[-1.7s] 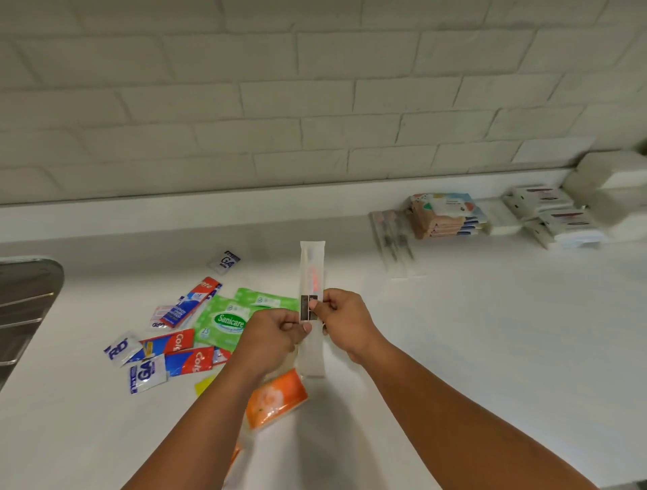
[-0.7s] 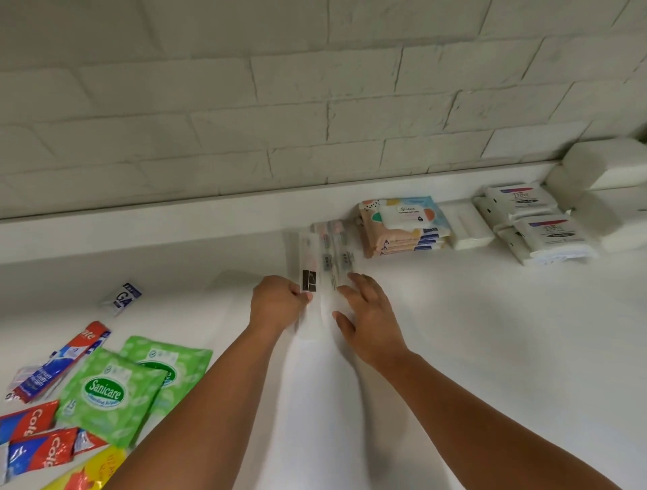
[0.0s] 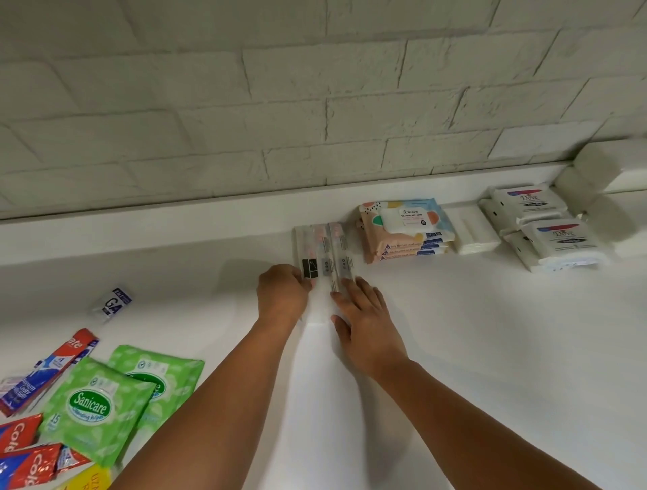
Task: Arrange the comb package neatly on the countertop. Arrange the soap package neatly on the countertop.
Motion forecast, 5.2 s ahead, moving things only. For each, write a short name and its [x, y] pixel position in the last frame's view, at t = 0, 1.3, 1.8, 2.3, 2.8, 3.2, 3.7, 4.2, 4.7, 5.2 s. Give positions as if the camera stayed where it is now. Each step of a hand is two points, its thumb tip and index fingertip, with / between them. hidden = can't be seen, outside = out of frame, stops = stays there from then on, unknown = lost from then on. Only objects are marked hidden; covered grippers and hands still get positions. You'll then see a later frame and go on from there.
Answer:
green Sanicare wipes pack: [93, 408] [111, 406] [96, 399] [140, 362] [224, 303] [243, 272] [249, 257] [249, 250] [236, 253] [232, 256]
green Sanicare wipes pack: [156, 383] [156, 383] [156, 383] [156, 383] [156, 383] [156, 383] [156, 383] [156, 383] [156, 383] [140, 389]
left hand: [310, 280]/[307, 289] [94, 407]/[86, 367] [83, 421]/[73, 358] [100, 357]/[101, 328] [204, 323]/[198, 291] [225, 297]/[215, 267] [237, 276]/[229, 255] [238, 269]/[232, 247] [209, 280]/[193, 250] [134, 377]/[136, 331]
right hand: [336, 315]/[335, 290] [118, 413]/[138, 394] [102, 412]/[110, 418] [161, 378]/[162, 345] [240, 335]/[244, 304] [274, 289]/[267, 272] [287, 270]/[277, 263] [286, 262]/[279, 258] [245, 283]/[250, 262] [138, 405]/[175, 352]

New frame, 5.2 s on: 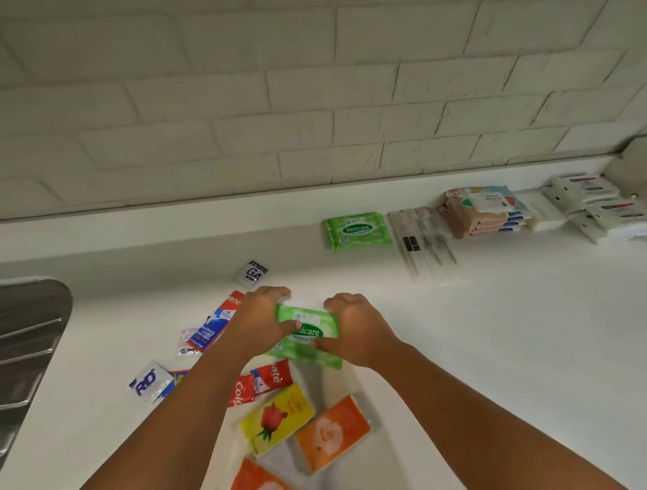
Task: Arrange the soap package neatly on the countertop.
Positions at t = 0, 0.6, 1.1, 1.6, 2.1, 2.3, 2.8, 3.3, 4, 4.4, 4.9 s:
green Sanicare wipes pack: [306, 333] [307, 326] [333, 289] [355, 238] [357, 227] stops
yellow pack with fruit picture: [276, 418] [276, 418] [276, 418] [276, 418] [276, 418] [276, 418] [276, 418] [276, 418] [292, 402] [293, 397] [301, 338]
orange pack with peach picture: [332, 432] [332, 432] [332, 432] [332, 432] [332, 432] [332, 432] [332, 432] [332, 432] [328, 421] [339, 421] [348, 350]
left hand: [299, 324]/[289, 291] [294, 341]/[278, 292] [320, 296]/[306, 279] [333, 244]/[335, 235] [341, 230]/[336, 227] [339, 231]/[335, 226] [337, 220]/[324, 219] [315, 272]/[305, 264] [290, 432]/[287, 388] [286, 413]/[284, 375] [300, 337]/[292, 321]
right hand: [314, 343]/[325, 306] [318, 356]/[323, 301] [359, 293]/[361, 292] [390, 241]/[387, 233] [397, 230]/[387, 228] [394, 234]/[386, 234] [379, 240]/[382, 216] [331, 289]/[330, 268] [312, 433]/[312, 384] [334, 440]/[330, 411] [345, 344]/[349, 348]

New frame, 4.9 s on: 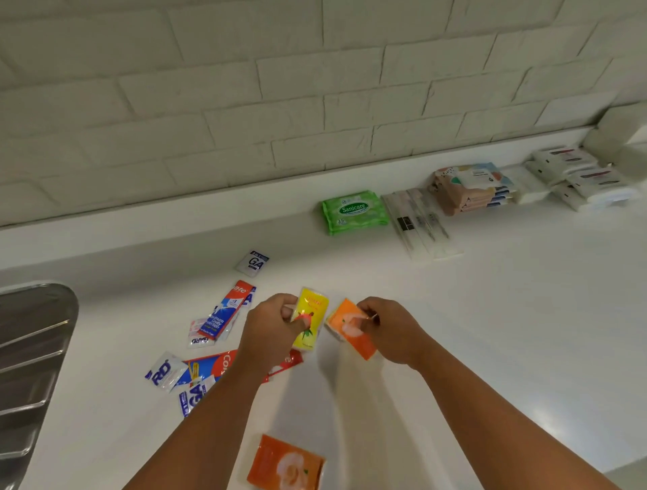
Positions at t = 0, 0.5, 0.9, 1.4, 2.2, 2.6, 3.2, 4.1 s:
yellow pack with fruit picture: [308, 318] [305, 248] [304, 229] [304, 225] [310, 238] stops
orange pack with peach picture: [353, 327] [351, 285] [352, 283] [340, 270] [300, 214] [303, 216] [307, 214] [310, 227]
left hand: [308, 316]/[299, 301] [310, 242]/[305, 245] [304, 226]/[299, 228] [304, 220]/[294, 223] [298, 219]/[298, 227] [301, 223]/[300, 231] [303, 220]/[297, 231] [290, 372]/[295, 368]
right hand: [351, 319]/[356, 323] [358, 269]/[351, 272] [360, 265]/[351, 265] [343, 254]/[337, 252] [335, 239]/[326, 226] [328, 242]/[313, 231] [328, 243]/[309, 234] [313, 367]/[302, 351]

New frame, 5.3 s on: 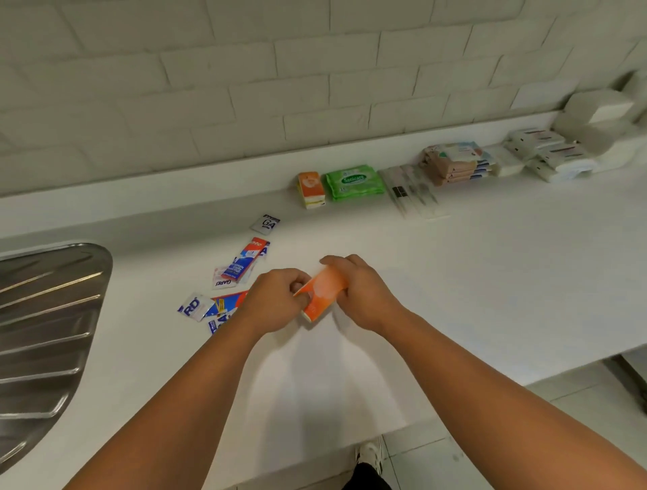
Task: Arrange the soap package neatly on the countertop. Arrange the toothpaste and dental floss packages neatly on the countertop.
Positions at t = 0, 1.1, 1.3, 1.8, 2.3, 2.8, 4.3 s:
orange pack with peach picture: [320, 292] [313, 178] stops
red and blue Colgate sachet: [246, 259] [246, 259] [246, 259] [246, 259] [246, 259] [246, 259] [239, 273]
white Gard sachet: [266, 224] [266, 224] [266, 224] [266, 224] [266, 224] [266, 224] [295, 264]
left hand: [311, 291]/[313, 284] [311, 185]/[307, 188] [309, 185]/[303, 190] [305, 191]/[311, 193] [301, 180]/[303, 189] [257, 215]/[263, 210] [223, 276]/[231, 277]
right hand: [340, 289]/[322, 261] [328, 152]/[326, 170] [321, 154]/[314, 172] [317, 148]/[307, 170] [311, 148]/[306, 172] [289, 203]/[287, 198] [289, 288]/[279, 274]

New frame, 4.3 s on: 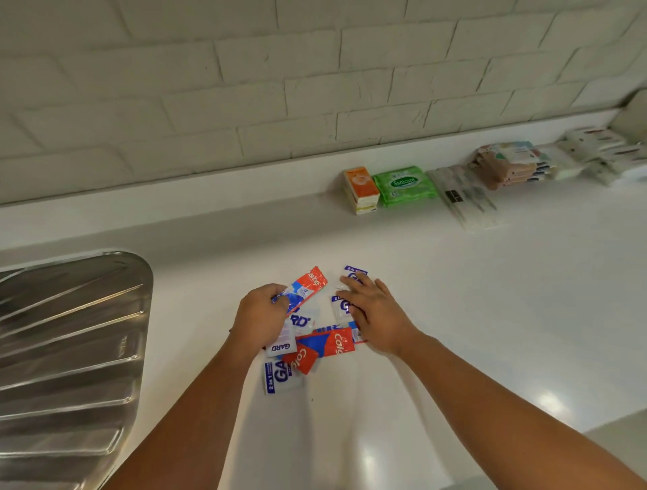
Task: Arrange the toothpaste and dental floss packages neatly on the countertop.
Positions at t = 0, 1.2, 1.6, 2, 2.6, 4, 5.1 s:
red and blue Colgate sachet: [299, 291] [336, 212] [338, 206] [345, 199] [337, 205] stops
red and blue Colgate sachet: [339, 330] [391, 294] [394, 260] [364, 229] [314, 218] [318, 210] [318, 210]
red and blue Colgate sachet: [326, 343] [326, 343] [326, 343] [326, 343] [326, 343] [326, 343] [331, 370]
white Gard sachet: [353, 278] [381, 296] stops
white Gard sachet: [343, 307] [358, 306] stops
left hand: [282, 294]/[288, 294] [334, 215]/[324, 213] [337, 208]/[326, 209] [355, 213]/[358, 228] [311, 222]/[308, 225] [300, 283]/[303, 280] [316, 363]/[321, 347]
right hand: [351, 306]/[338, 290] [414, 288]/[412, 289] [415, 257]/[409, 262] [377, 234]/[371, 233] [353, 243]/[343, 222] [328, 295]/[318, 290] [340, 378]/[351, 364]

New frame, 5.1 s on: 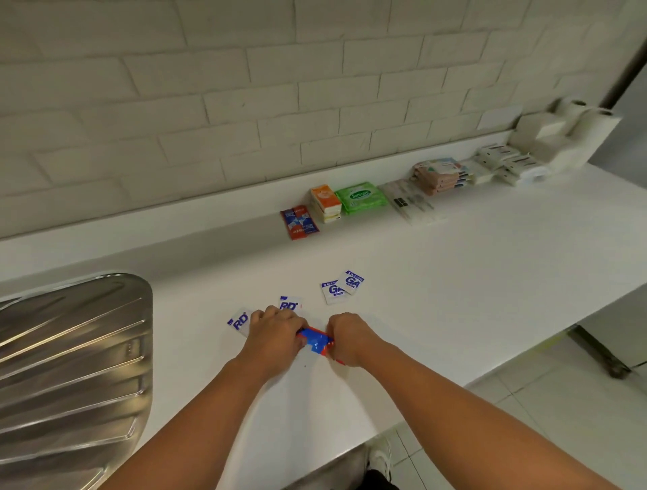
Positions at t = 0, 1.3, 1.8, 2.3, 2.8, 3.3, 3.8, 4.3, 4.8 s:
red and blue Colgate sachet: [317, 341] [301, 223] [303, 218] stops
red and blue Colgate sachet: [294, 339] [294, 339] [294, 339] [294, 339] [294, 339] [294, 339] [290, 329] [309, 284] [296, 225]
left hand: [305, 335]/[308, 323] [305, 235]/[305, 236] [306, 227]/[301, 229] [308, 226]/[301, 226] [302, 223]/[299, 225] [285, 303]/[291, 301] [291, 329]/[298, 314] [286, 291]/[295, 288] [292, 244]/[295, 242]
right hand: [326, 345]/[333, 335] [334, 244]/[331, 237] [326, 246]/[320, 228] [324, 243]/[317, 224] [319, 247]/[315, 231] [293, 319]/[296, 308] [303, 334]/[309, 332] [329, 273]/[322, 271] [332, 231]/[329, 224]

